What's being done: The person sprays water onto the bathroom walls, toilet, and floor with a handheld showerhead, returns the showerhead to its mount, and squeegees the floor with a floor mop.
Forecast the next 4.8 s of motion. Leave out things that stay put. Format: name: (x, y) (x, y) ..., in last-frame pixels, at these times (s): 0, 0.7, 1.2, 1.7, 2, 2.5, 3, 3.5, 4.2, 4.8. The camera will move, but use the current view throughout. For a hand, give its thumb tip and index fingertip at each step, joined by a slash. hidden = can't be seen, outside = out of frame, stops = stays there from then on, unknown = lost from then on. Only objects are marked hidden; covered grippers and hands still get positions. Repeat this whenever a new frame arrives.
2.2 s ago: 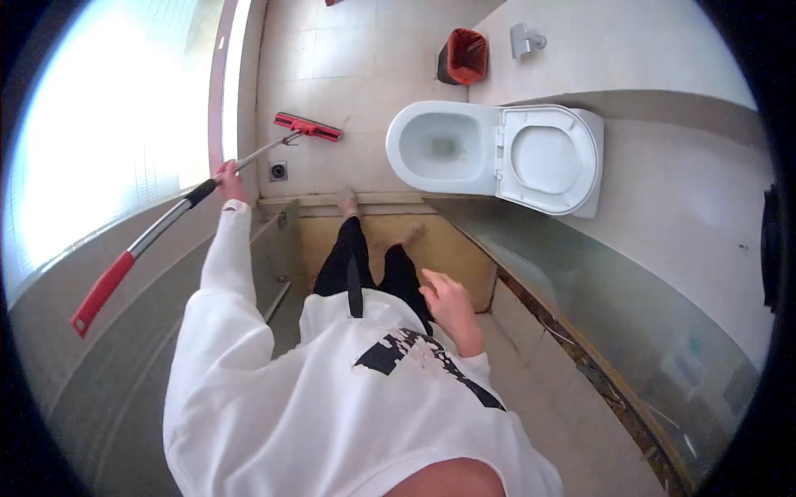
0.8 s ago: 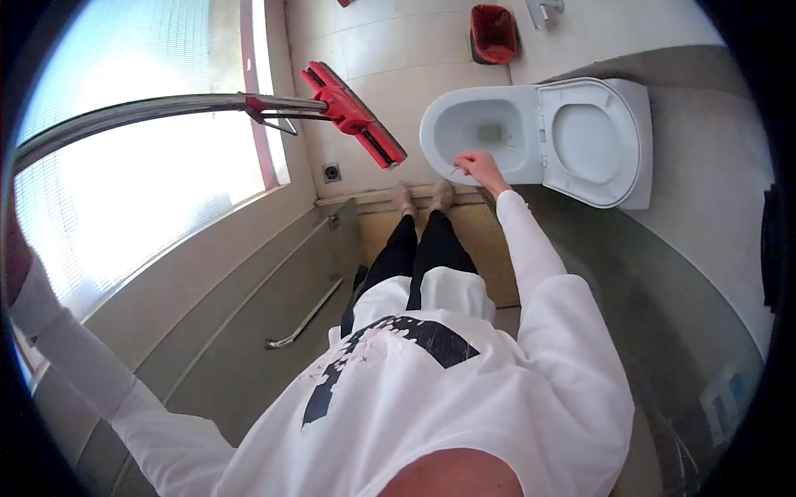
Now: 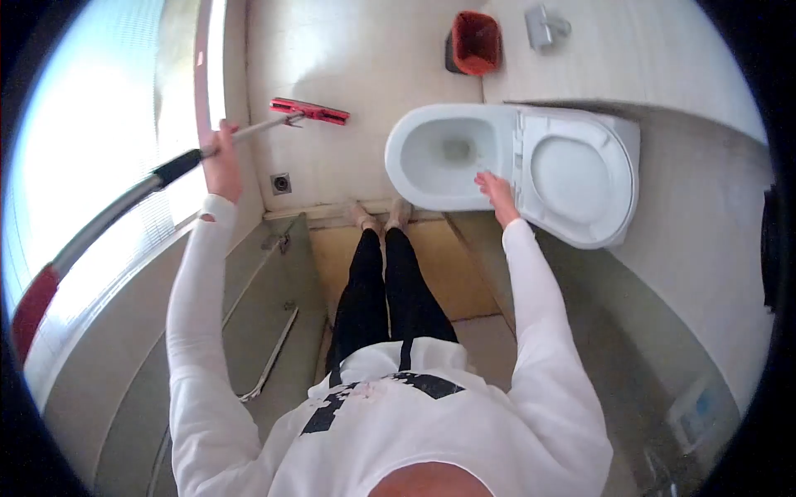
red squeegee floor mop with metal pole: (205, 153) (181, 170) (242, 62) outside outside (337, 24) (333, 55) (330, 62) outside outside
left hand: (224, 119)/(237, 123) (53, 385)/(78, 317) (84, 247)/(114, 195) outside/(286, 2) outside (320, 109)/(312, 110) (280, 190)/(273, 185) (278, 189)/(272, 181) (300, 58)/(291, 59) outside
right hand: (484, 168)/(478, 172) (239, 159)/(239, 177) (280, 69)/(284, 77) outside outside (331, 43)/(341, 49) outside outside outside/(362, 1) outside

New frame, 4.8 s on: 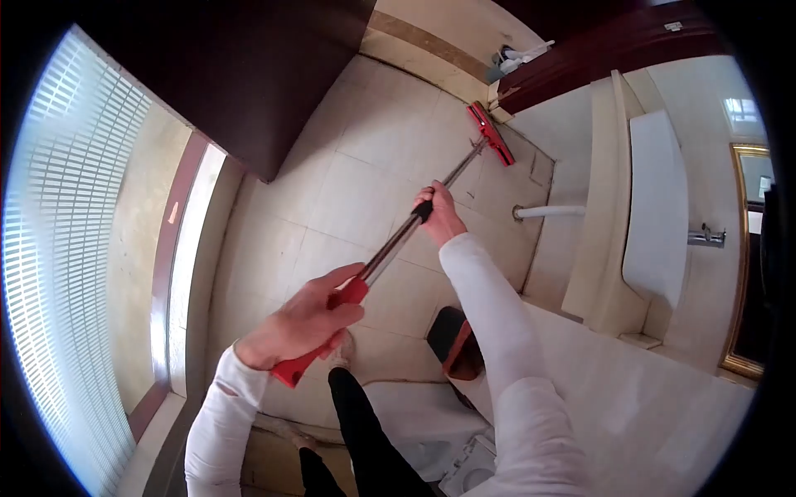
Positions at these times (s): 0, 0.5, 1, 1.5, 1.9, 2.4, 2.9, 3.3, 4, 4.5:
red squeegee floor mop with metal pole: (425, 209) (353, 260) (309, 380) (359, 362) (475, 288) (352, 375) (400, 374) (461, 350) (267, 441) (246, 492)
left hand: (363, 317)/(362, 276) (322, 429)/(312, 392) outside outside/(293, 493) (434, 383)/(427, 367) outside (290, 493)/(282, 493) (388, 438)/(385, 425) outside unknown
right hand: (432, 180)/(431, 189) (346, 247)/(347, 264) (288, 428)/(292, 436) (333, 391)/(332, 406) (473, 257)/(472, 269) (325, 395)/(326, 405) (403, 348)/(399, 362) (478, 303)/(478, 312) (250, 445)/(254, 460) (225, 414)/(228, 412)

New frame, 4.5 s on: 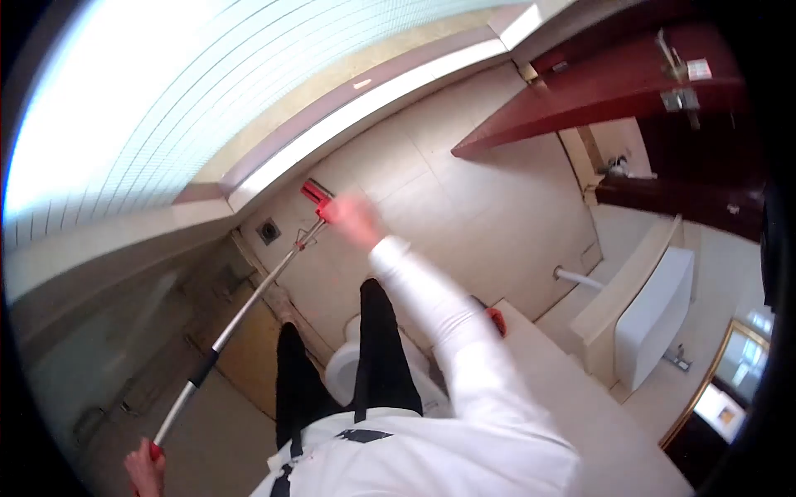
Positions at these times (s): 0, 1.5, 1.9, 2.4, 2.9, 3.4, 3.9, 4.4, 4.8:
red squeegee floor mop with metal pole: (249, 306) (368, 211) (414, 146) (396, 183) (383, 214) (417, 191) (405, 209) (389, 233) (263, 301)
left hand: (155, 459)/(147, 452) (267, 358)/(263, 345) (360, 222)/(357, 196) unknown
right hand: (338, 214)/(338, 216) (375, 204)/(371, 218) (435, 132)/(427, 143) unknown

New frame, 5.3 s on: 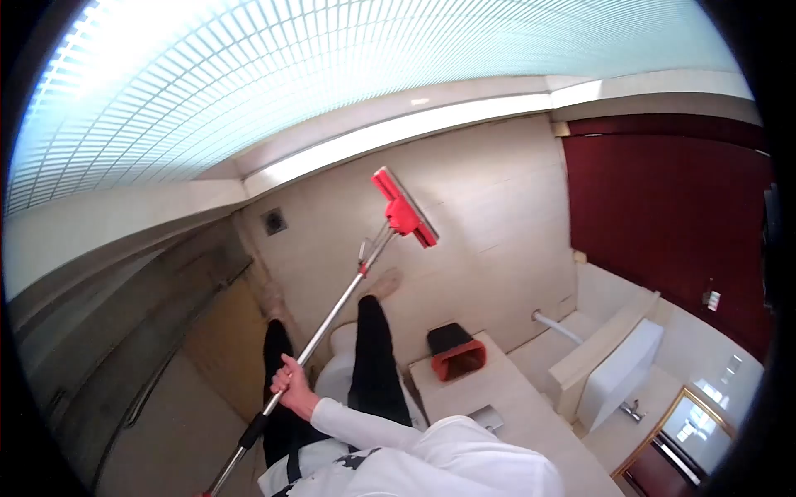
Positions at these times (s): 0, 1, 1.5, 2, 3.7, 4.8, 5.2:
red squeegee floor mop with metal pole: (317, 335) (357, 317) (284, 371) hidden hidden (451, 253) (531, 302)
left hand: outside (282, 475)/(273, 467) outside unknown
right hand: (284, 354)/(292, 375) (351, 300)/(347, 318) (263, 410)/(273, 418) unknown

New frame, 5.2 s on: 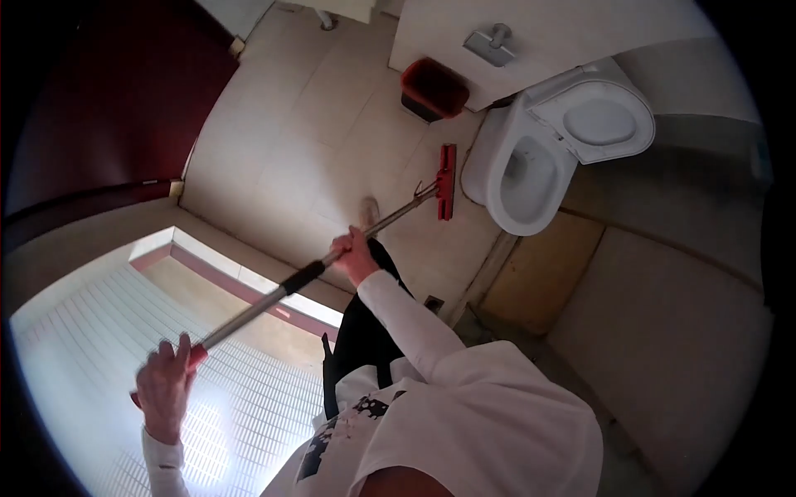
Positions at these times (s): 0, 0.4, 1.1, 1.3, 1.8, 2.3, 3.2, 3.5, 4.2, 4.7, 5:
red squeegee floor mop with metal pole: (330, 260) (338, 198) (386, 208) (362, 231) (345, 273) (347, 212) (281, 73) (374, 164) (265, 159) (316, 232) (355, 233)
black trash bin with red liner: (433, 89) (425, 59) (337, 52) stops
left hand: (188, 368)/(183, 340) (195, 321)/(190, 286) (325, 344)/(313, 314) (269, 376)/(265, 344) (212, 301)/(231, 278) (210, 157)/(231, 131) outside (302, 37)/(306, 24) (143, 60)/(141, 51) (178, 157)/(177, 150) (199, 180)/(195, 165)
right hand: (348, 226)/(353, 242) (357, 171)/(361, 182) (386, 180)/(391, 188) (357, 214)/(363, 226) (370, 258)/(369, 272) (372, 220)/(368, 220) (290, 66)/(281, 67) (384, 176)/(376, 171) (258, 141)/(250, 143) (319, 222)/(312, 223) (343, 212)/(339, 215)

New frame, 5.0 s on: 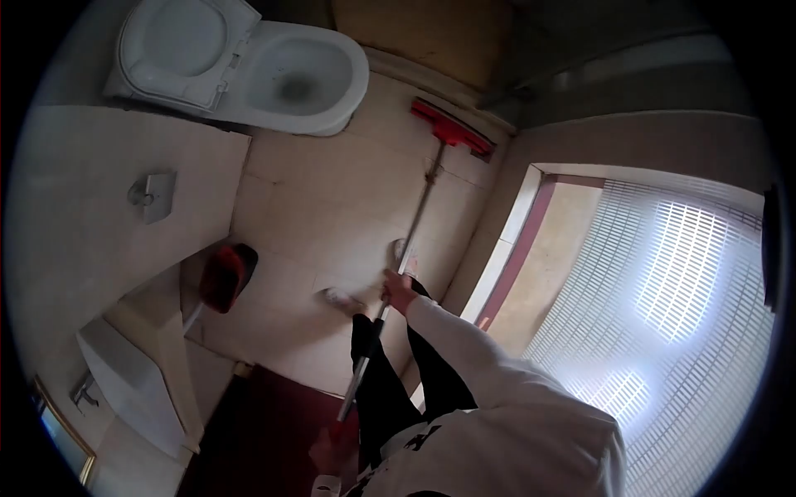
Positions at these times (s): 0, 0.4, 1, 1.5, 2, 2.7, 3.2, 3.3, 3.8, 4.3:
red squeegee floor mop with metal pole: (402, 267) (384, 241) (422, 276) (452, 279) (456, 278) (384, 355) (404, 324) (406, 314) (385, 345) (419, 290)
left hand: (346, 429)/(334, 429) (369, 413)/(353, 396) (380, 432)/(368, 416) (418, 418)/(407, 401) (412, 418)/(403, 398) (328, 484)/(315, 473) (353, 457)/(345, 447) (356, 446)/(350, 435) (332, 482)/(321, 469) (373, 432)/(362, 427)
right hand: (381, 273)/(385, 276) (372, 225)/(377, 233) (412, 265)/(415, 274) (441, 259)/(441, 260) (446, 252)/(444, 251) (370, 359)/(371, 364) (390, 323)/(390, 331) (397, 307)/(398, 314) (370, 353)/(372, 358) (406, 289)/(407, 296)

